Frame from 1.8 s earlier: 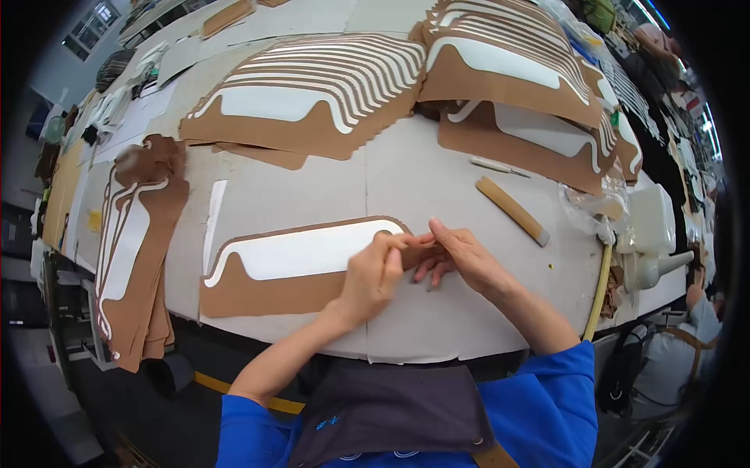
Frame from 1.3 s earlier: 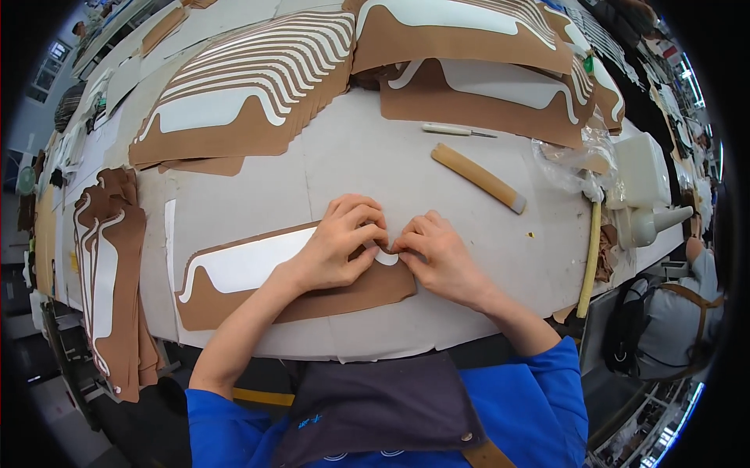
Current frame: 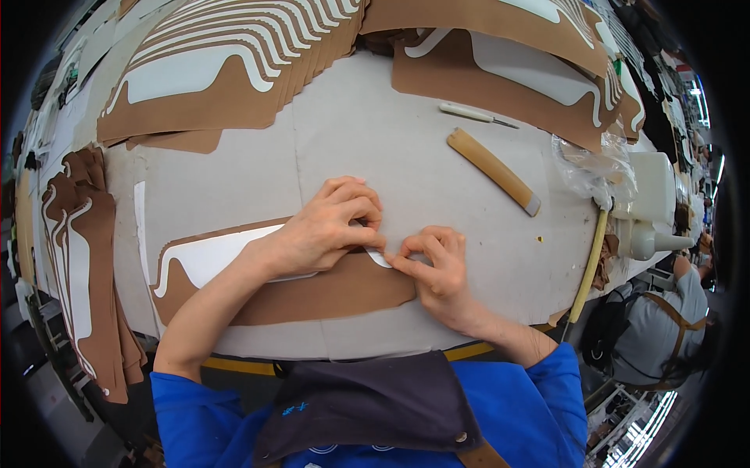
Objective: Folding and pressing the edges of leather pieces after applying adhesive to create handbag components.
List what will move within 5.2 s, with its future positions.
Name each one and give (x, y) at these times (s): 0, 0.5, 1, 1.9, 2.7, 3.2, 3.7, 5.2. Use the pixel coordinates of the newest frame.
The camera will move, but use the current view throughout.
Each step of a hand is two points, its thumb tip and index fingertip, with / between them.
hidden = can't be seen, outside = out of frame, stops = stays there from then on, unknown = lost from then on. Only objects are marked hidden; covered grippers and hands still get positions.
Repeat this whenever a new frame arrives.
brown leather piece with white insert: (281, 281) (268, 265) (266, 262) (321, 241) (315, 263) (321, 263) (321, 265) (274, 271)
flat bamboo folding tool: (495, 171) (495, 171) (495, 171) (495, 171) (495, 171) hidden hidden (475, 181)
left hand: (359, 245)/(379, 247) (356, 260)/(359, 249) (355, 256)/(358, 245) (185, 319)/(198, 295) (219, 290)/(213, 285) (213, 295)/(211, 290) (225, 298)/(210, 288) (144, 276)/(134, 261)
right hand: (406, 270)/(391, 257) (403, 274)/(390, 249) (396, 266)/(371, 230) (261, 281)/(231, 275) (228, 269)/(217, 273) (239, 270)/(228, 281) (247, 271)/(223, 285) (465, 185)/(460, 155)

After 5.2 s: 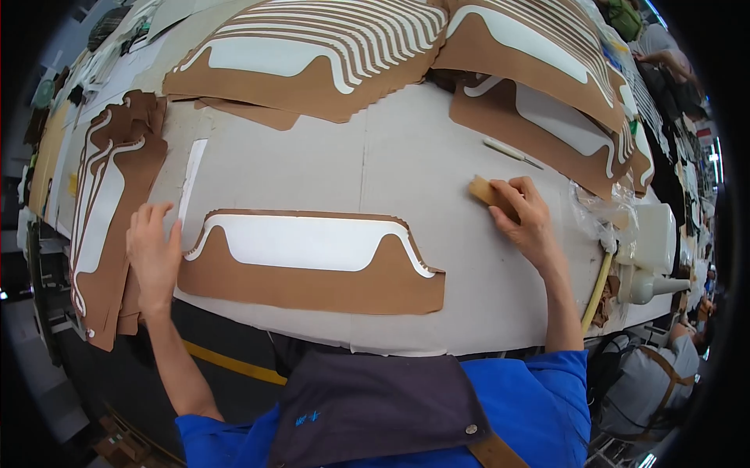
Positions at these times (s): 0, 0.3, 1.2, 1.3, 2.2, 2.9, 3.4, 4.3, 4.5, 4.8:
brown leather piece with white insert: (308, 257) (307, 258) (307, 269) (307, 270) (304, 274) (300, 279) (298, 280) (293, 277) stops
flat bamboo folding tool: (504, 206) (480, 245) (475, 229) (475, 226) (467, 212) (450, 182) (434, 169) (381, 158) (365, 158) (336, 157)
left hand: (178, 226)/(173, 209) (391, 267)/(398, 241) (390, 275)/(398, 249) (391, 276)/(398, 250) (391, 280)/(395, 252) (391, 282)/(389, 251) (390, 283)/(381, 250) (386, 290)/(367, 253) stops
right hand: (494, 210)/(494, 184) (449, 262)/(436, 233) (443, 262)/(426, 240) (444, 260)/(426, 238) (444, 257)/(421, 235) (437, 240)/(416, 228) (428, 231)/(408, 221) (399, 218)/(381, 217) (390, 216)/(368, 215) (373, 209)/(337, 215)

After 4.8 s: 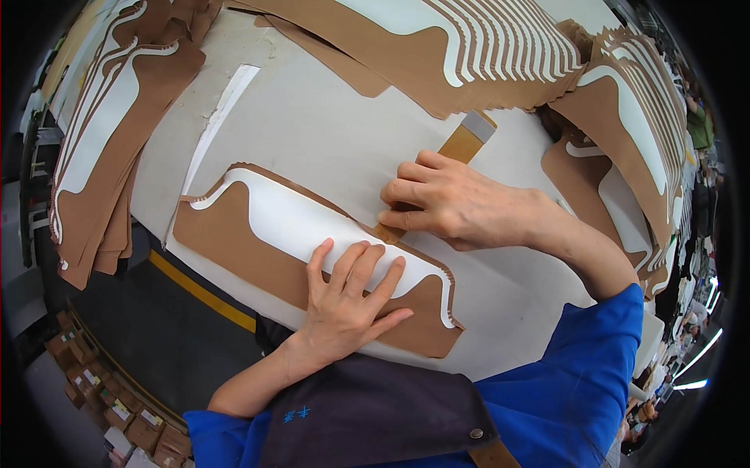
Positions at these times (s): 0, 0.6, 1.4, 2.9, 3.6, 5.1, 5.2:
brown leather piece with white insert: (305, 252) (306, 254) (309, 256) (307, 250) (305, 257) (338, 259) (347, 264)
flat bamboo folding tool: (437, 175) (348, 136) (292, 128) (233, 101) (199, 116) (511, 336) (512, 335)
left hand: (403, 310)/(400, 266) (405, 313)/(405, 267) (287, 233)/(263, 200) (302, 245)/(276, 203) (298, 242)/(276, 203) (333, 244)/(350, 206) (363, 261)/(387, 230)
right hand: (428, 226)/(390, 220) (355, 186)/(324, 188) (311, 172)/(288, 173) (279, 148)/(252, 162) (247, 171)/(247, 163) (488, 310)/(505, 290) (484, 304)/(502, 285)

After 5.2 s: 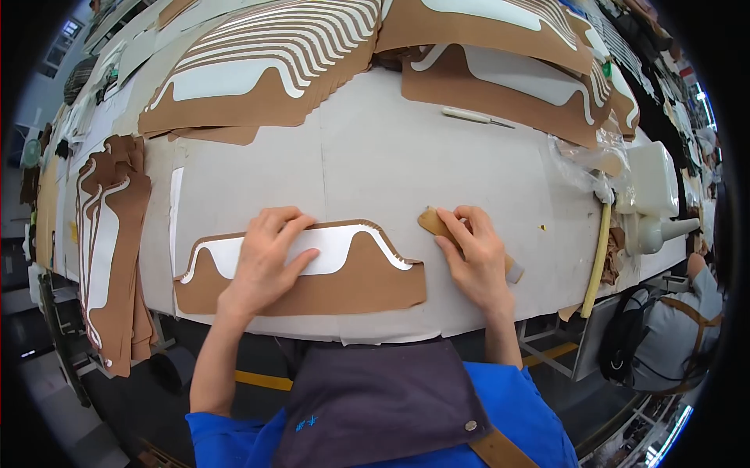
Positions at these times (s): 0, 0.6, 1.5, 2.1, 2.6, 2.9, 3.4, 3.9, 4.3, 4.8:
brown leather piece with white insert: (302, 266) (299, 269) (107, 258) stops
flat bamboo folding tool: (471, 245) (463, 239) (479, 202) stops
brown leather piece with white insert: (223, 96) (223, 96) (223, 96) (208, 97) (45, 140) (51, 205) (35, 295) (110, 376) (70, 327) (276, 244)
brown leather piece with white insert: hidden hidden hidden hidden (219, 99) (253, 159) (256, 131) (199, 135) (272, 89) (256, 90)
left hand: (311, 256)/(309, 222) (245, 265)/(237, 249) (227, 163)/(222, 150) (251, 101)/(254, 99) unknown
right hand: (443, 238)/(442, 210) (444, 233)/(442, 205) (463, 188)/(467, 163) (315, 120)/(310, 104) (297, 121)/(302, 98) (275, 94)/(294, 90) (253, 75)/(251, 44) (190, 96)/(185, 98) (252, 30)/(253, 20) (415, 190)/(395, 209)

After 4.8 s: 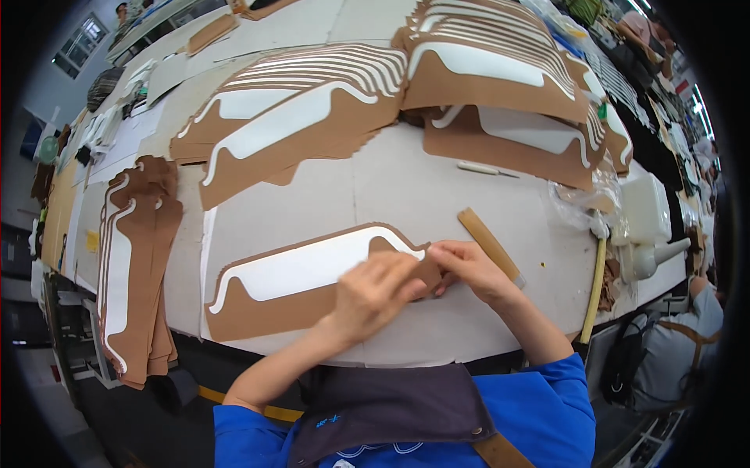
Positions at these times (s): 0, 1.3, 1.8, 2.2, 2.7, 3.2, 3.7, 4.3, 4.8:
brown leather piece with white insert: (314, 278) (357, 285) (359, 284) (349, 271) (342, 280) (343, 287) (328, 296) (309, 305) (285, 304)
left hand: (412, 277)/(410, 256) (409, 274)/(419, 274) (395, 275)/(411, 274) (385, 281)/(402, 268) (383, 280)/(406, 261) (218, 322)/(215, 307) (235, 311)/(247, 304) (257, 305)/(254, 298) (255, 312)/(254, 303)
right hand: (436, 236)/(416, 252) (444, 282)/(431, 279) (442, 303)/(432, 285) (438, 298)/(429, 271) (436, 297)/(419, 270) (483, 279)/(469, 262) (281, 287)/(266, 289) (269, 284)/(262, 283) (282, 285)/(267, 296)

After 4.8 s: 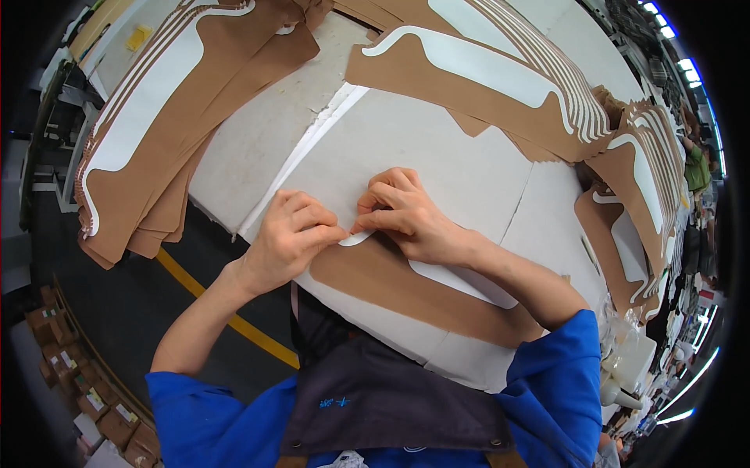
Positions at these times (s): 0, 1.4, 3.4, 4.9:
flat bamboo folding tool: (566, 281) (566, 281) (561, 338) (567, 282)
brown leather piece with white insert: (428, 281) (440, 287) hidden (436, 296)
left hand: (330, 240)/(339, 232) (325, 247)/(356, 226) unknown
right hand: (382, 228)/(360, 232) (385, 235)/(368, 219) (521, 349)/(528, 328) (529, 310)/(529, 304)

